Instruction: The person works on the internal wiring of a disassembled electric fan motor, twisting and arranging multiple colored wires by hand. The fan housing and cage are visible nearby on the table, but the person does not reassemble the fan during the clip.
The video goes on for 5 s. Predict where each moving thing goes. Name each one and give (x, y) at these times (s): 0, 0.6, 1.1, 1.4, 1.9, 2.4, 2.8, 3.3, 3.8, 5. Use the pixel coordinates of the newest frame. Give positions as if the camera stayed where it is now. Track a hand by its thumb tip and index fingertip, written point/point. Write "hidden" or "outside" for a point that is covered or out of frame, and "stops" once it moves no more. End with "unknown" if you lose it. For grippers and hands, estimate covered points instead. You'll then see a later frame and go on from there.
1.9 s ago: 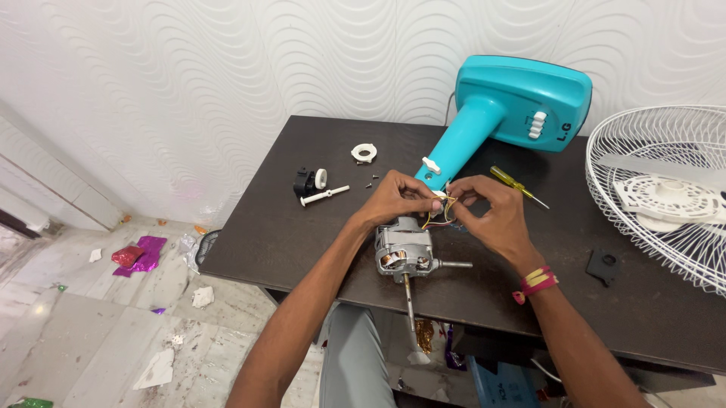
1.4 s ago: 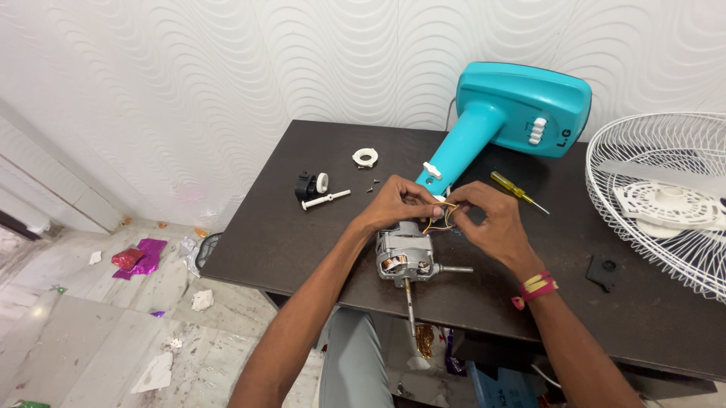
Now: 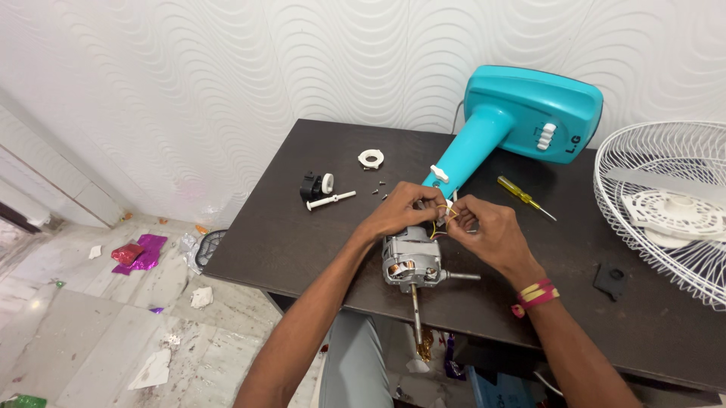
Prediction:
right hand: (448, 222)/(454, 211) (453, 217)/(461, 209) (456, 217)/(460, 208) (459, 220)/(455, 210) (464, 207)/(461, 204) (459, 215)/(464, 202) (460, 207)/(472, 199) (452, 209)/(463, 197) (452, 208)/(458, 202) (453, 210)/(452, 202)

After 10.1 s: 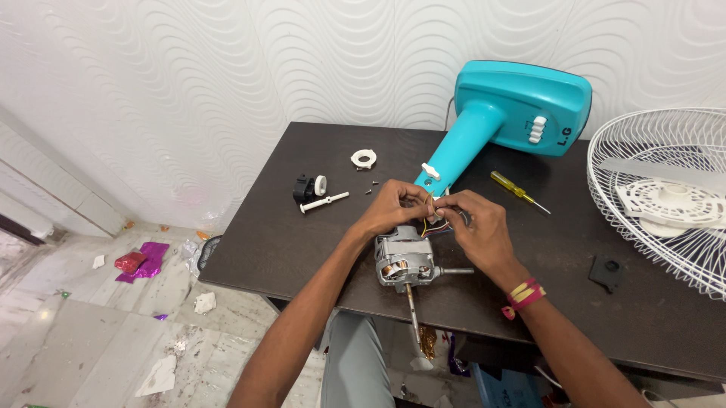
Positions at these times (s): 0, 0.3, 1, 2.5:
left hand: (431, 210)/(433, 209) (428, 209)/(431, 207) (428, 210)/(434, 208) (409, 179)/(403, 185)
right hand: (440, 210)/(437, 201) (439, 212)/(437, 200) (461, 188)/(451, 191) (485, 182)/(476, 182)

